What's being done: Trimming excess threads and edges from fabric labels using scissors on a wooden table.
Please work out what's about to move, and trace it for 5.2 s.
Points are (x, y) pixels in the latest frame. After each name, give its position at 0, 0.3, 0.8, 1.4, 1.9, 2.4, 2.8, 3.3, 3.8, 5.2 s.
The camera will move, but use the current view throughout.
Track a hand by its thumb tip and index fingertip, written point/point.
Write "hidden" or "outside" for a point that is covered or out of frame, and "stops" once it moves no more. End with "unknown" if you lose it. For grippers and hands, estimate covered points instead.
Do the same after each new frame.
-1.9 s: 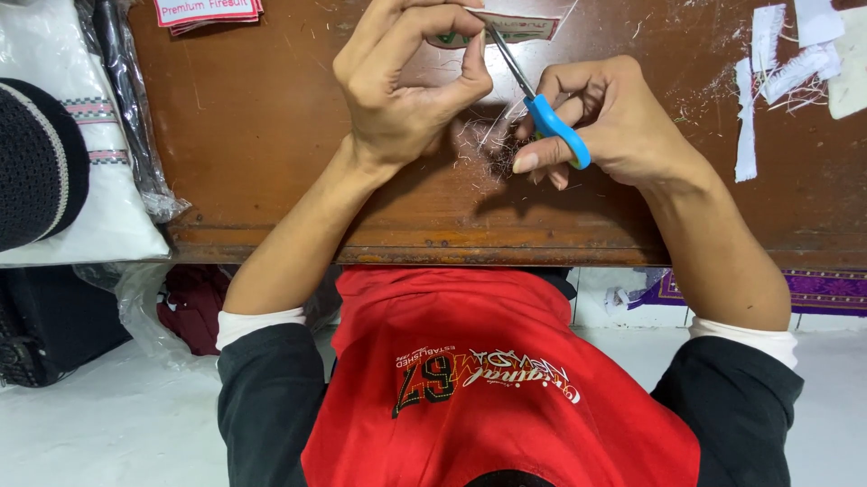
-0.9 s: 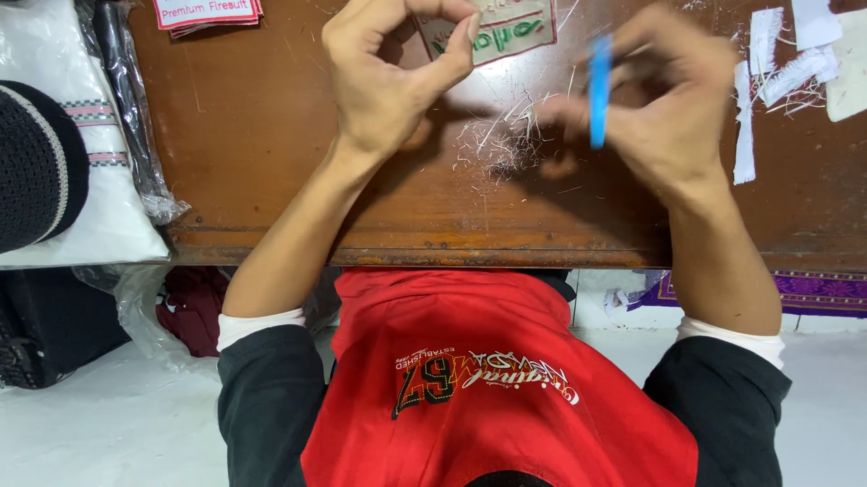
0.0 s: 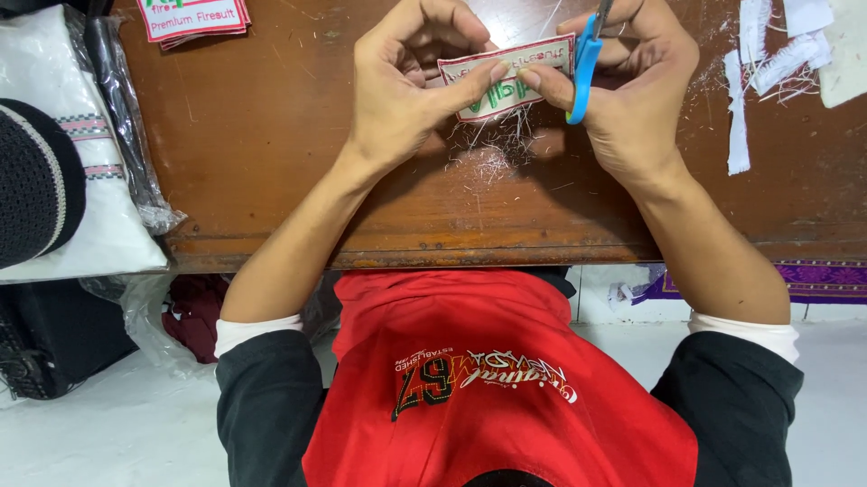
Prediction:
blue-handled scissors: (591, 43) (589, 44) (596, 29) (544, 46) (542, 51) (541, 52) (540, 52) (573, 34) (581, 34) (556, 55)
red-bordered Alpha fabric label: (507, 77) (505, 78) (502, 59) (467, 41) (462, 48) (459, 50) (458, 51) (461, 46) (486, 60) (464, 35)
left hand: (504, 70)/(475, 38) (506, 70)/(478, 42) (494, 63)/(488, 28) (463, 27)/(444, 19) (458, 25)/(438, 29) (453, 23)/(434, 17) (450, 21)/(431, 14) (450, 17)/(429, 17) (489, 51)/(463, 12) (486, 53)/(481, 10)
right hand: (522, 76)/(576, 35) (521, 76)/(573, 35) (525, 68)/(583, 20) (571, 55)/(576, 31) (585, 65)/(574, 42) (582, 60)/(575, 47) (589, 65)/(579, 51) (588, 50)/(585, 26) (519, 72)/(557, 37) (580, 67)/(578, 31)

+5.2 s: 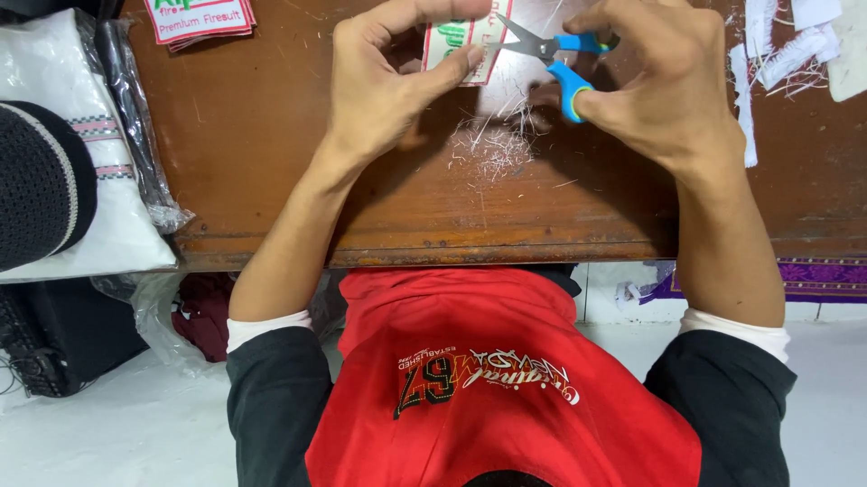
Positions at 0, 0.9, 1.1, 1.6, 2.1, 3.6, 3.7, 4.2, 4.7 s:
blue-handled scissors: (557, 54) (546, 54) (546, 54) (547, 52) (580, 31) (584, 31) stops
red-bordered Alpha fabric label: (463, 35) (452, 42) (452, 43) (451, 43) (451, 36) (506, 82) (506, 82) (513, 92) (516, 86)
left hand: (486, 53)/(480, 10) (472, 55)/(470, 11) (472, 53)/(469, 13) (471, 53)/(468, 12) (469, 50)/(465, 10) (507, 58)/(510, 35) (504, 60)/(507, 36) (501, 60)/(495, 50) (503, 60)/(503, 37)
right hand: (581, 65)/(578, 29) (596, 54)/(575, 31) (578, 47)/(574, 31) (590, 28)/(587, 30) (545, 20)/(596, 15) (525, 56)/(560, 25) (522, 62)/(560, 26) (522, 62)/(560, 30) (527, 58)/(567, 23)

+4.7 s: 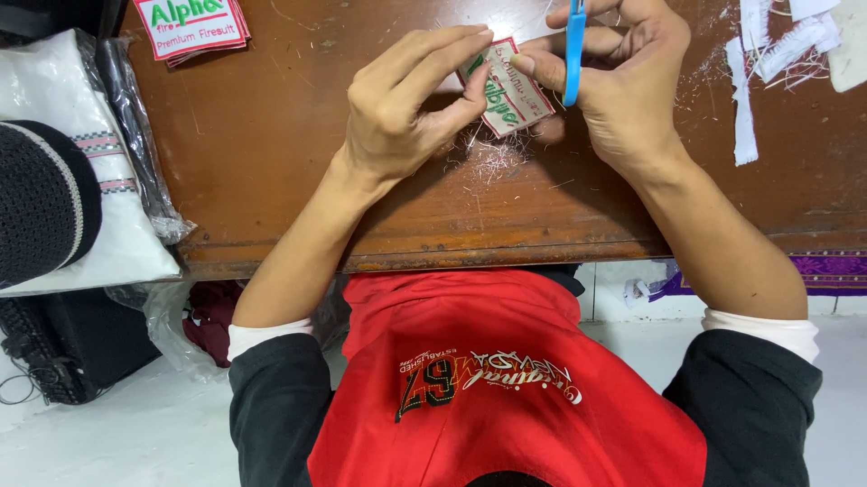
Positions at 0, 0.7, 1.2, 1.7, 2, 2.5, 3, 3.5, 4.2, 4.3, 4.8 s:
blue-handled scissors: (576, 30) (580, 24) (582, 19) (577, 19) (578, 18) (583, 12) (601, 9) (599, 7) (505, 96) stops
red-bordered Alpha fabric label: (504, 88) (504, 82) (498, 81) (493, 83) (492, 81) (495, 78) (507, 61) (495, 47) (481, 46) stops
left hand: (489, 63)/(486, 40) (483, 59)/(484, 36) (493, 64)/(484, 25) (449, 26)/(456, 41) (505, 87)/(491, 21) (473, 43)/(480, 45) (478, 51)/(492, 46) (454, 31)/(464, 28) (424, 17)/(437, 2) (431, 19)/(438, 10) (430, 20)/(442, 7)
right hand: (514, 60)/(553, 23) (518, 53)/(565, 21) (521, 46)/(566, 24) (513, 48)/(554, 28) (515, 47)/(555, 28) (521, 40)/(556, 21) (537, 28)/(582, 15) (529, 35)/(569, 23) (499, 152)/(495, 136) stops

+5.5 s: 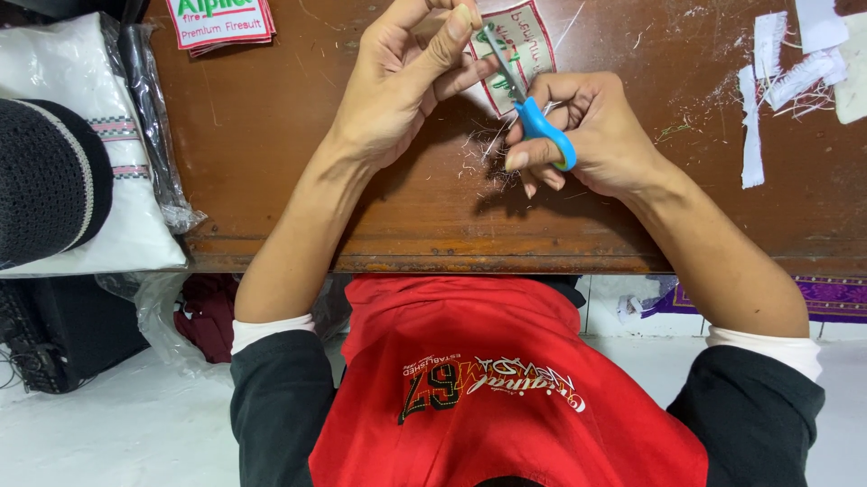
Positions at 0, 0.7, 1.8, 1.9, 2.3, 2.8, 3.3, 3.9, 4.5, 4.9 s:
blue-handled scissors: (526, 106) (660, 21) (602, 34) (610, 41) (543, 103) (539, 95) (533, 93) (531, 86) (610, 37) (609, 38)
red-bordered Alpha fabric label: (513, 57) (568, 40) (513, 84) (503, 76) (489, 71) (487, 66) (484, 67) (488, 63) (500, 83) (517, 93)
left hand: (463, 26)/(480, 7) (502, 44)/(500, 45) (510, 59)/(505, 12) (499, 47)/(494, 6) (486, 40)/outside (476, 39)/(481, 5) (477, 39)/(476, 4) (479, 30)/outside (497, 53)/(479, 14) (521, 66)/(523, 41)
right hand: (508, 163)/(526, 146) (590, 18)/(658, 0) (535, 80)/(592, 52) (541, 92)/(602, 46) (529, 166)/(542, 147) (523, 150)/(538, 137) (518, 143)/(550, 129) (517, 140)/(527, 115) (540, 70)/(596, 38) (543, 63)/(584, 43)

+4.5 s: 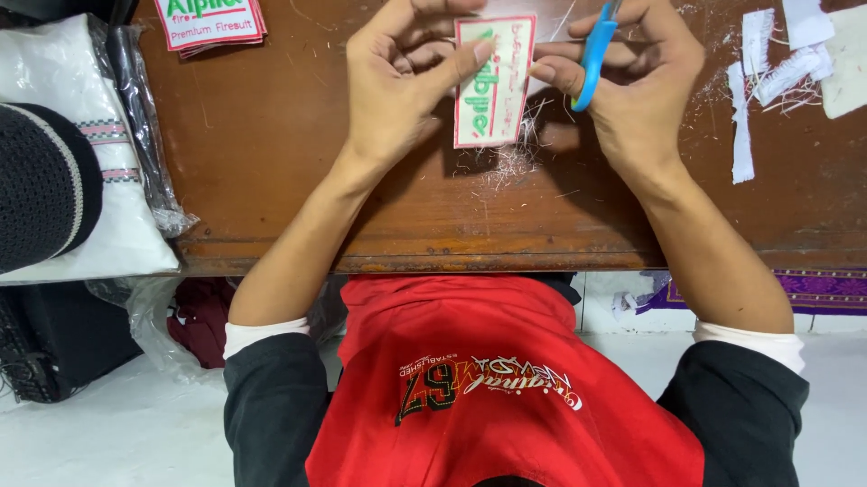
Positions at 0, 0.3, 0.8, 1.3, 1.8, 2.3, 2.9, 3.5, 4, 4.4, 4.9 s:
blue-handled scissors: (601, 34) (600, 35) (581, 51) (588, 47) (566, 78) (552, 85) (549, 87) (547, 90) (564, 87) (577, 51) (630, 34)
red-bordered Alpha fabric label: (493, 81) (510, 90) (511, 98) (508, 98) (495, 92) (489, 96) (487, 96) (485, 97) (485, 89) (508, 102) (542, 61)
left hand: (489, 51)/(470, 12) (514, 64)/(515, 39) (510, 69)/(512, 56) (501, 56)/(508, 49) (488, 41)/(488, 47) (487, 42)/(488, 50) (486, 44)/(486, 48) (486, 46)/(488, 49) (479, 36)/(481, 43) (499, 54)/(508, 49) (483, 106)/(492, 97)
right hand: (533, 67)/(588, 35) (535, 60)/(576, 40) (524, 78)/(580, 45) (527, 73)/(578, 37) (567, 100)/(597, 84) (584, 100)/(592, 81) (581, 104)/(594, 86) (581, 108)/(596, 101) (569, 107)/(583, 92) (523, 89)/(562, 62) (561, 50)/(601, 41)

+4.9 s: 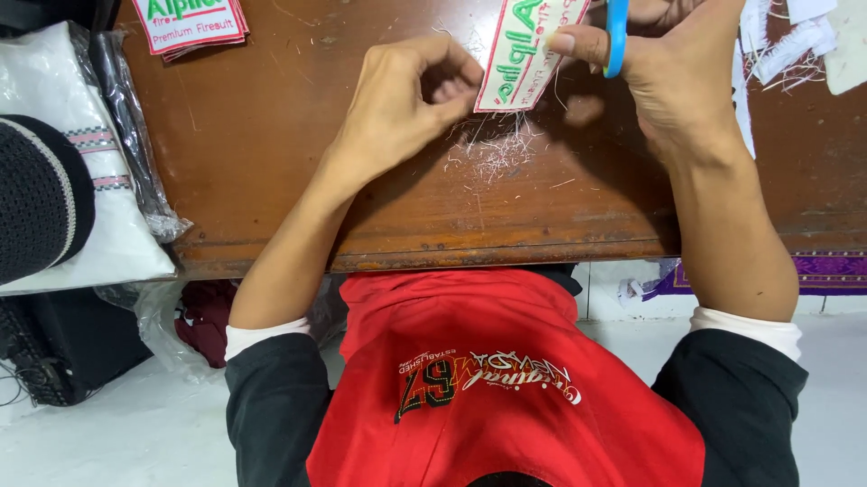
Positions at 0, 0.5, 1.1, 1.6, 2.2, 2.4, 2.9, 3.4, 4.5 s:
blue-handled scissors: (618, 16) (581, 22) (596, 18) (583, 26) (584, 38) (585, 42) (571, 59) (600, 41) (599, 46)
red-bordered Alpha fabric label: (528, 49) (507, 82) (506, 89) (493, 99) (486, 77) (499, 62) (490, 48) stops
left hand: (470, 98)/(479, 88) (506, 82)/(507, 51) (495, 88)/(505, 33) (488, 71)/(501, 47) (497, 59)/(482, 53) (494, 59)/(491, 49) (489, 61)/(489, 51) (503, 66)/(498, 45) (493, 66)/(489, 59)
right hand: (548, 36)/(588, 25) (514, 55)/(556, 32) (524, 50)/(560, 28) (515, 63)/(549, 37) (517, 60)/(562, 29) (509, 60)/(562, 31) (504, 70)/(547, 45) (516, 54)/(565, 34) (509, 64)/(562, 49)

